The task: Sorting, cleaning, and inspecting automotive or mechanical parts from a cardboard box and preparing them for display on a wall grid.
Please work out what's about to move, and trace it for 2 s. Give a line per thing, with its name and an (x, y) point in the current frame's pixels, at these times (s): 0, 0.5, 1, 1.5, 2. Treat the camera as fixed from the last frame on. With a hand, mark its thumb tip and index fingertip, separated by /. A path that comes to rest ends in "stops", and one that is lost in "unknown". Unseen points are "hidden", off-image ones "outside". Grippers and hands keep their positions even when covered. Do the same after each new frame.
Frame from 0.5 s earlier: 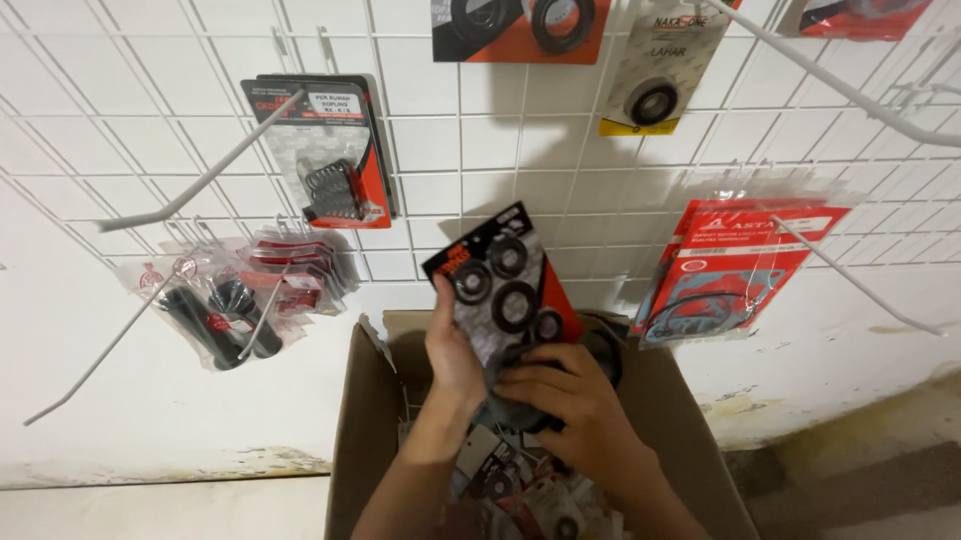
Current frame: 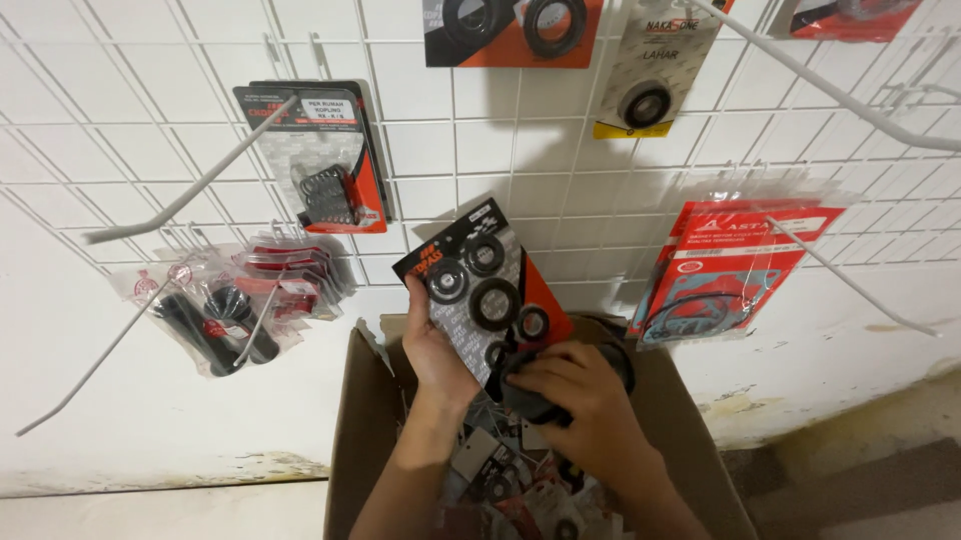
black and red oil seal kit pack: (488, 293) (524, 323) (536, 326) (536, 327) (521, 307)
dark grey cleaning cloth: (538, 391) (587, 355) (582, 359) (572, 379) (532, 386)
left hand: (410, 279)/(461, 259) (465, 282)/(503, 294) (490, 298)/(543, 292) (494, 296)/(546, 292) (475, 288)/(525, 279)
right hand: (538, 423)/(514, 379) (568, 365)/(572, 317) (568, 368)/(566, 322) (562, 393)/(554, 354) (532, 405)/(505, 356)

